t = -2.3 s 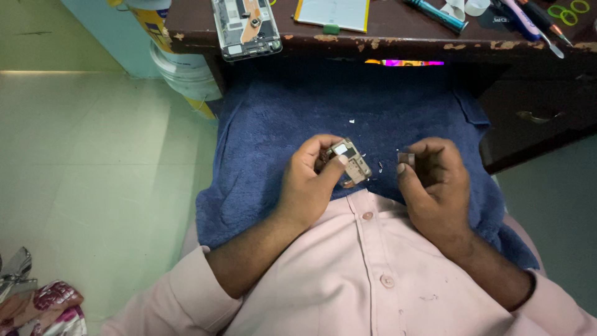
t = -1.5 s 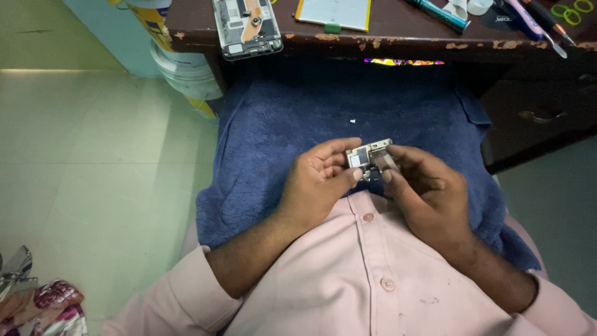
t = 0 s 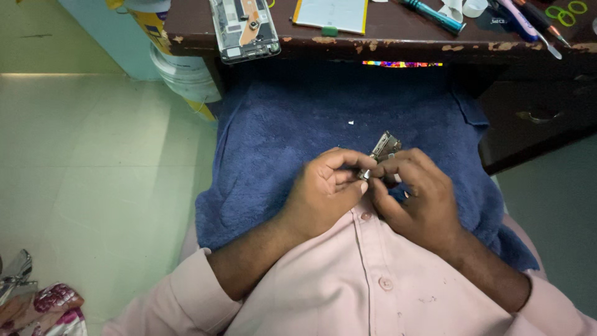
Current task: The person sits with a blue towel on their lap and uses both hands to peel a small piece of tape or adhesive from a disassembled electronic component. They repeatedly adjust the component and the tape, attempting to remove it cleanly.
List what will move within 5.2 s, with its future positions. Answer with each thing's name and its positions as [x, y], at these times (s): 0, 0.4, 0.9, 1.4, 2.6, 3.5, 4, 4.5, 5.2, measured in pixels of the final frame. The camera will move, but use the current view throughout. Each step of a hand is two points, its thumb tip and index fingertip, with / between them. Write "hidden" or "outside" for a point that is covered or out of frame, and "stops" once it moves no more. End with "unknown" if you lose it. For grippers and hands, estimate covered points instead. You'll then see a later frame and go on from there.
small phone circuit board: [382, 154] [376, 153] [375, 154] [372, 162] [364, 166] [363, 168] [361, 166] [364, 172] [359, 169]
left hand: [364, 186]/[374, 164] [364, 186]/[365, 143] [362, 182]/[361, 143] [363, 183]/[363, 148] [362, 170]/[370, 178] [361, 167]/[372, 167] [357, 163]/[367, 164] [362, 170]/[371, 175] [353, 164]/[364, 164]
right hand: [375, 183]/[380, 172] [378, 183]/[378, 172] [380, 181]/[377, 174] [387, 174]/[388, 166] [366, 192]/[367, 181] [371, 190]/[372, 184] [370, 192]/[361, 174] [366, 201]/[367, 190] [371, 198]/[369, 190]

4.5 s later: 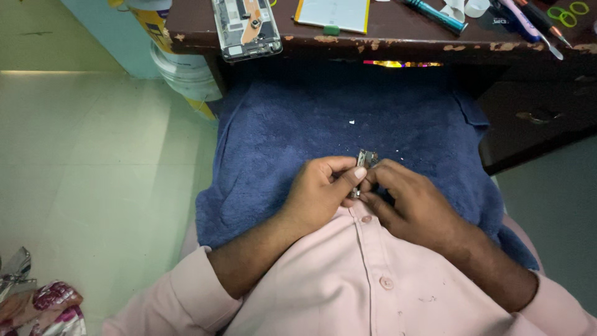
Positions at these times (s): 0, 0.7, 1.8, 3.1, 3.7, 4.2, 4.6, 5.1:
small phone circuit board: [364, 172] [359, 169] [356, 165] [347, 167] [355, 172] [357, 178] stops
tiny white adhesive sticker: hidden hidden [400, 152] [382, 160] stops
left hand: [362, 170]/[371, 175] [353, 164]/[364, 164] [349, 160]/[358, 166] [341, 165]/[351, 157] [351, 164]/[365, 156] [359, 173]/[372, 165] stops
right hand: [366, 200]/[367, 190] [370, 198]/[368, 190] [406, 156]/[401, 148] [392, 177]/[392, 146] [398, 167]/[399, 148] [397, 168]/[389, 154] stops

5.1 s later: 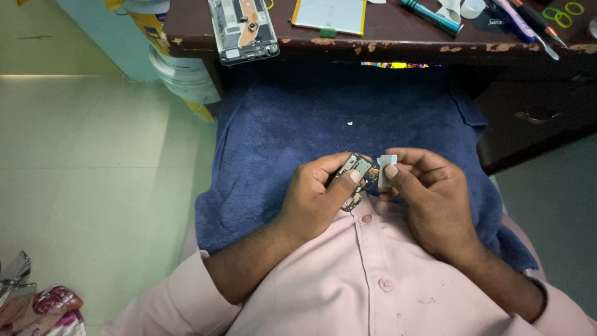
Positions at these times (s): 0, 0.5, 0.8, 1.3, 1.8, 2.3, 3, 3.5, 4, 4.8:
left hand: [357, 174]/[370, 167] [357, 174]/[369, 169] [357, 173]/[371, 169] [358, 175]/[371, 174] [362, 180]/[369, 171] [362, 180]/[367, 181] [359, 176]/[368, 179] [362, 178]/[371, 177] stops

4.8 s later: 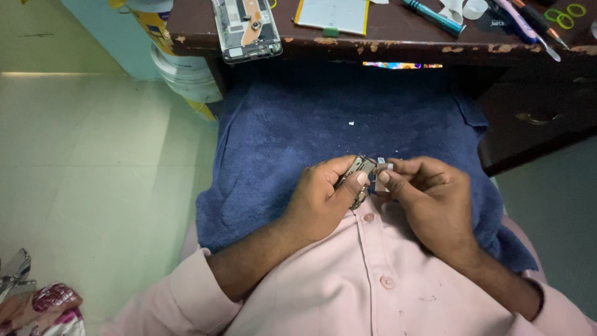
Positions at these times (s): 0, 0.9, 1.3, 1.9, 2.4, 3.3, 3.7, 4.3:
small phone circuit board: [358, 181] [364, 179] [367, 183] [343, 170] [348, 176] [363, 177] [364, 178] [356, 177]
thin metal razor blade: [383, 177] [390, 182] [401, 190] [403, 171] [398, 168] [385, 170] [385, 170] [392, 166]
left hand: [365, 174]/[375, 173] [365, 178]/[373, 166] [372, 189]/[377, 166] [343, 162]/[354, 168] [352, 171]/[361, 172] [368, 181]/[378, 173] [368, 180]/[378, 176] [363, 176]/[371, 174]
right hand: [388, 174]/[383, 169] [381, 183]/[385, 165] [380, 181]/[388, 177] [410, 166]/[406, 164] [400, 171]/[394, 161] [388, 174]/[395, 161] [389, 174]/[393, 161] [393, 171]/[395, 161]

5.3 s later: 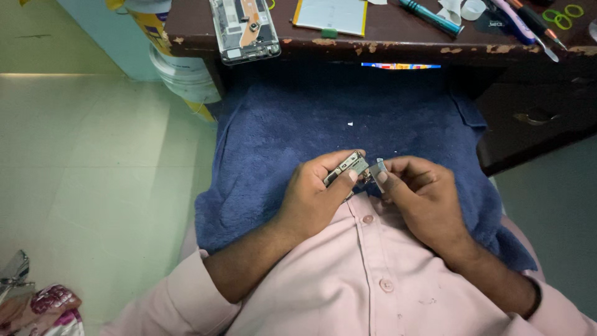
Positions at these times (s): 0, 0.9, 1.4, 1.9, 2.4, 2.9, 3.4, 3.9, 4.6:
small phone circuit board: [347, 174] [349, 173] [345, 173] [344, 167] [356, 182] [352, 172] [356, 169] [343, 175] [359, 169]
thin metal razor blade: [380, 175] [375, 179] [393, 168] [378, 178] [378, 173] [389, 164] [384, 168] [392, 160] [376, 169]
left hand: [355, 172]/[364, 155] [356, 172]/[364, 155] [348, 170]/[346, 137] [357, 172]/[357, 174] [340, 163]/[346, 178] [346, 169]/[355, 152] [348, 173]/[347, 139] [342, 175]/[350, 148] [350, 177]/[356, 153]
right hand: [382, 175]/[374, 175] [378, 179]/[371, 176] [395, 168]/[386, 166] [379, 179]/[373, 172] [381, 177]/[375, 179] [375, 191]/[378, 173] [384, 174]/[380, 182] [394, 172]/[390, 163] [383, 176]/[378, 163]

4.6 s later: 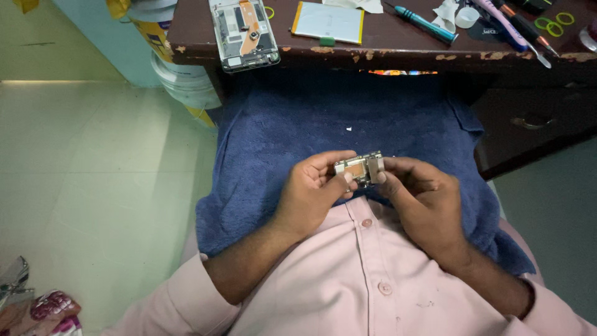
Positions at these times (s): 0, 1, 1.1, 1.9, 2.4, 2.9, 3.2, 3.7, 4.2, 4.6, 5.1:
left hand: [350, 178]/[355, 154] [355, 182]/[359, 158] [358, 183]/[361, 159] [349, 171]/[351, 150] [352, 178]/[356, 158] [348, 178]/[351, 156] [349, 178]/[353, 160] [353, 179]/[355, 161] [356, 184]/[358, 162] [358, 184]/[361, 163] [356, 185]/[361, 169]
right hand: [382, 176]/[378, 164] [381, 176]/[378, 171] [381, 176]/[377, 172] [378, 181]/[373, 176] [377, 180]/[373, 179] [380, 179]/[376, 174] [380, 180]/[375, 179] [379, 180]/[373, 175] [385, 175]/[380, 167] [382, 175]/[379, 171] [378, 177]/[376, 176]

